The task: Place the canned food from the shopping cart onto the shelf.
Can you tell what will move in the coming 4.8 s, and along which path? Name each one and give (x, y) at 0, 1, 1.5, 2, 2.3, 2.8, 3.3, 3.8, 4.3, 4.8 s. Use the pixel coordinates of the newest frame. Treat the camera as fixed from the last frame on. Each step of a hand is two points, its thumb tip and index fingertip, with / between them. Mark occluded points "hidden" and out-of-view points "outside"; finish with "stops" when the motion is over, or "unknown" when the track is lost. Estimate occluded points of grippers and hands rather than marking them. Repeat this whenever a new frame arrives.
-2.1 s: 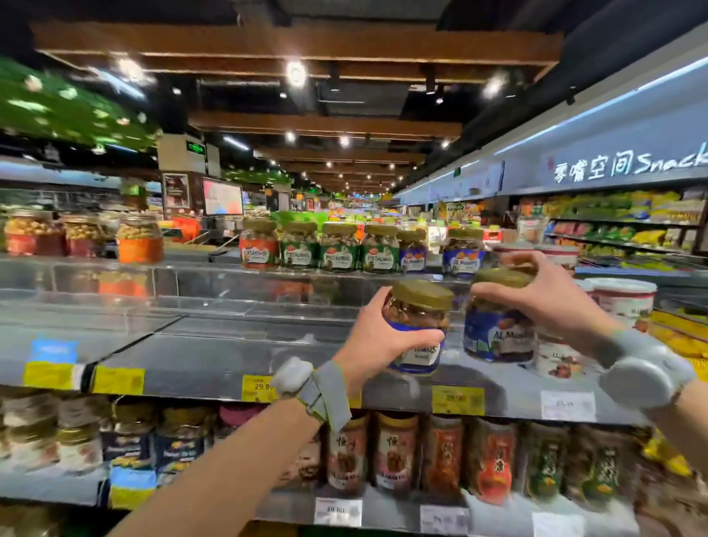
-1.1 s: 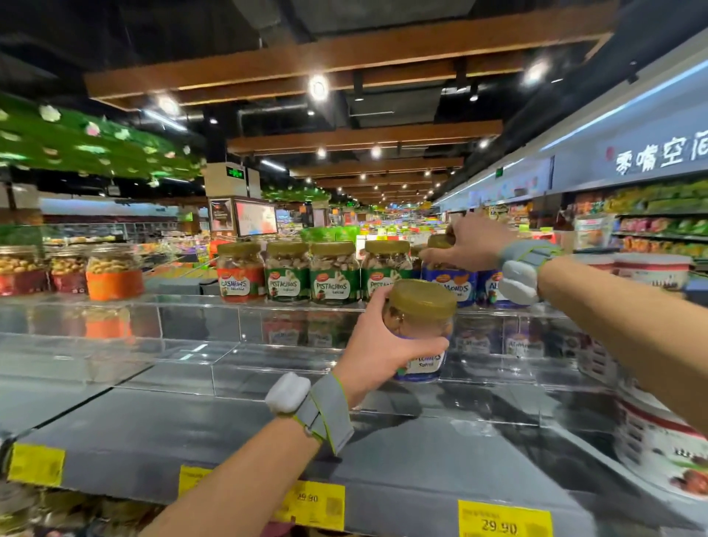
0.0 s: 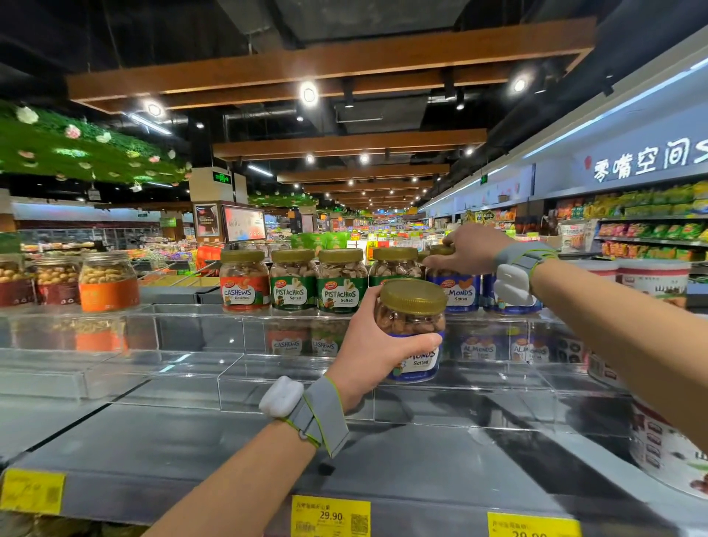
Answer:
blue-label almond jar: (410, 330) (418, 325) (490, 317) (534, 333) stops
left hand: (439, 342)/(405, 292) (450, 336)/(416, 288) (516, 324)/(484, 291) (545, 368)/(499, 328) (539, 367)/(495, 330) (532, 353)/(489, 319) (700, 463)/(698, 515) unknown
right hand: (421, 260)/(455, 262) (427, 254)/(449, 235) (476, 299)/(479, 269) (516, 319)/(528, 283) (516, 320)/(525, 288) (518, 304)/(529, 273) outside unknown

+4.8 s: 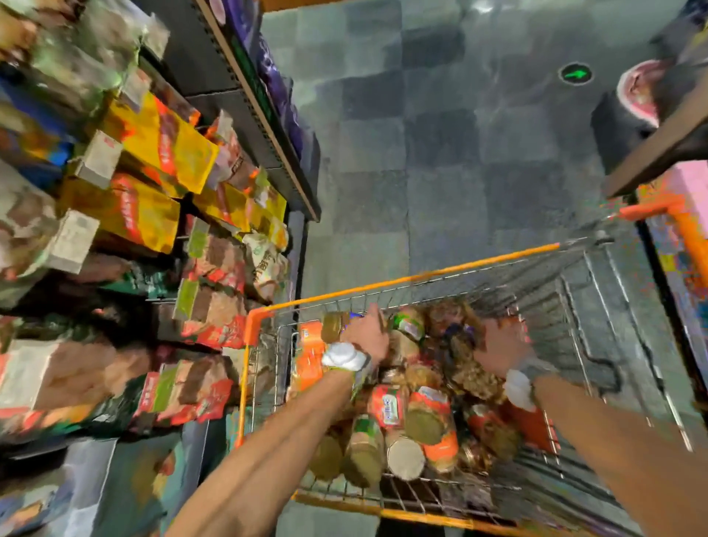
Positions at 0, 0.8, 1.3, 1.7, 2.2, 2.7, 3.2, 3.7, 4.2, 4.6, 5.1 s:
blue-label almond jar: (467, 332) (447, 330) (436, 328) (407, 332) (397, 325) (375, 335) (190, 492) hidden hidden hidden hidden
blue-label almond jar: (343, 324) (351, 329) (346, 336) (345, 333) (359, 333) (309, 369) outside hidden hidden hidden hidden
left hand: (384, 331)/(377, 318) (344, 333)/(340, 324) (323, 347)/(335, 326) (339, 348)/(341, 326) (367, 355)/(353, 314) (302, 366)/(291, 326) outside unknown
right hand: (472, 337)/(486, 326) (458, 347)/(487, 316) (427, 334)/(447, 313) (404, 322)/(421, 300) (387, 321)/(402, 296) (355, 334)/(360, 299) outside unknown

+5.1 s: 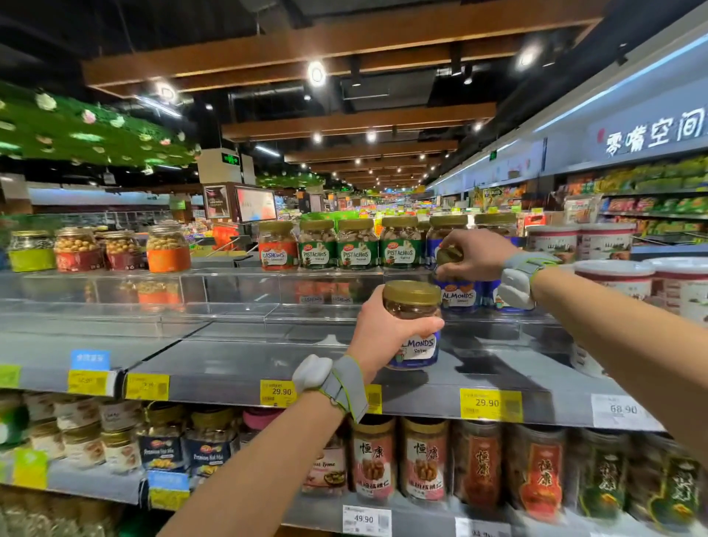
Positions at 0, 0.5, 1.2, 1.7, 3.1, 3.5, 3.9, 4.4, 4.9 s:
blue-label almond jar: (412, 324) (420, 316) (525, 322) (525, 331) (520, 324) (520, 324) (520, 324) hidden hidden
left hand: (442, 325)/(412, 296) (455, 316)/(416, 281) (501, 340)/(485, 322) (521, 347)/(490, 329) (551, 480)/(551, 470) outside outside unknown
right hand: (433, 274)/(445, 247) (438, 252)/(447, 238) (501, 310)/(517, 271) (498, 312)/(519, 288) (558, 378)/(561, 382) outside outside unknown

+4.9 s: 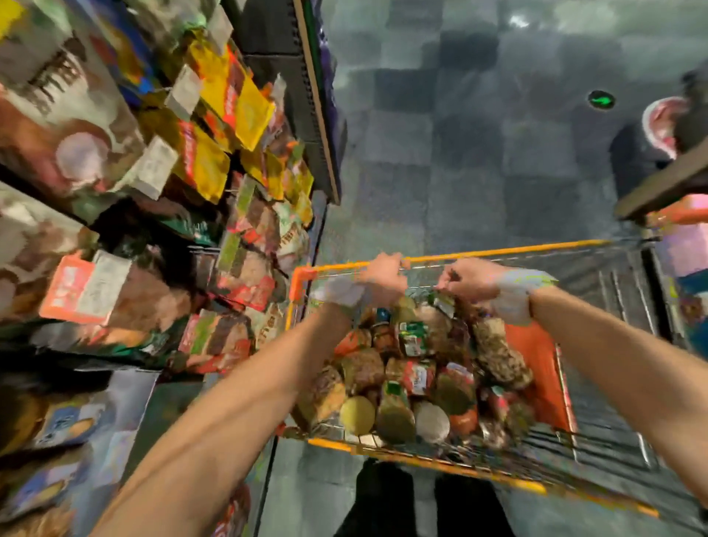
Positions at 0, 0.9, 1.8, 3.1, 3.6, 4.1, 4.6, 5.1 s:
blue-label almond jar: hidden hidden (489, 319) (374, 327) (394, 324) (414, 321) (381, 336) (355, 350)
green-label pistachio jar: hidden hidden hidden (476, 339) (483, 313) (487, 315) (492, 304) (492, 304)
left hand: (396, 275)/(401, 267) (442, 309)/(443, 309) (510, 313)/(475, 307) (389, 332)/(378, 319) (412, 325)/(390, 312) (430, 327)/(408, 306) (400, 338)/(380, 321) (376, 345)/(357, 330)
right hand: (443, 286)/(448, 293) (485, 293)/(502, 308) (512, 285)/(511, 300) (486, 355)/(472, 320) (495, 329)/(491, 292) (498, 322)/(497, 301) (433, 341)/(439, 351) (443, 346)/(449, 327)

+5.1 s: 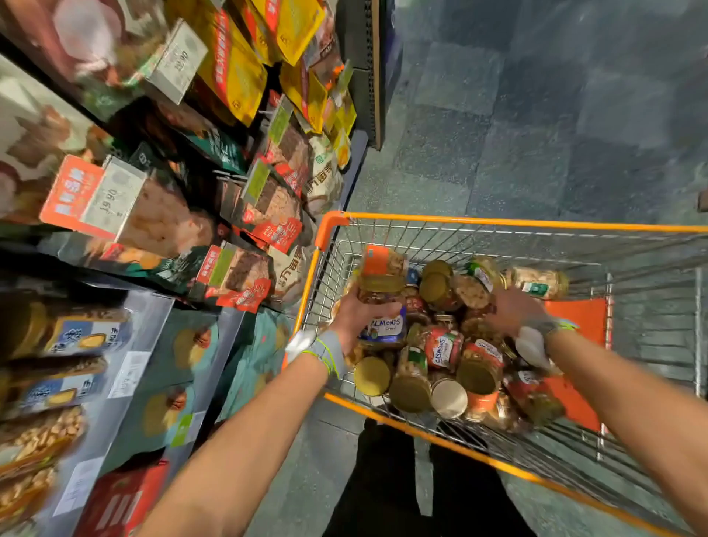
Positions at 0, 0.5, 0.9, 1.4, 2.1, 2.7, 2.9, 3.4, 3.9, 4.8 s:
blue-label almond jar: (382, 310) (429, 303) (453, 294) (483, 290) (434, 331) outside hidden hidden hidden hidden
green-label pistachio jar: (537, 283) (537, 283) (528, 278) (526, 286) (488, 297) outside hidden hidden hidden hidden
left hand: (406, 309)/(386, 289) (448, 308)/(435, 289) (479, 297)/(464, 275) (514, 290)/(482, 273) (464, 351)/(444, 315) unknown
right hand: (478, 320)/(488, 301) (496, 290)/(470, 255) (531, 288)/(547, 277) (545, 281)/(555, 266) (492, 319)/(479, 269) outside unknown

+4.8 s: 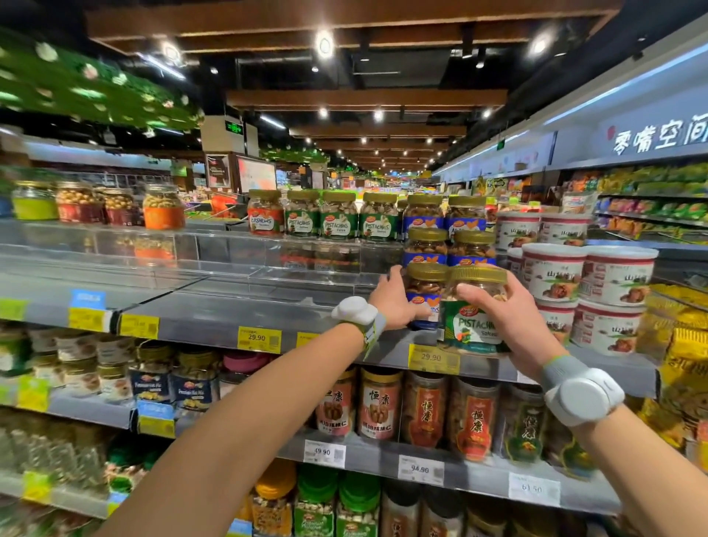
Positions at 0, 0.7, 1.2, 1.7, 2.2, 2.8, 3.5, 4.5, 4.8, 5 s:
green-label pistachio jar: (477, 309) (339, 210) (322, 205) (359, 243) (366, 246) (344, 241) hidden hidden hidden hidden
left hand: (431, 306)/(398, 265) (347, 235)/(335, 227) (340, 230)/(331, 216) (362, 258)/(351, 230) (370, 267)/(357, 236) (395, 251)/(396, 251) outside outside outside outside
right hand: (459, 289)/(468, 271) (367, 147)/(385, 164) (313, 203)/(332, 161) (358, 257)/(368, 221) (363, 253)/(379, 220) (414, 253)/(411, 251) outside unknown

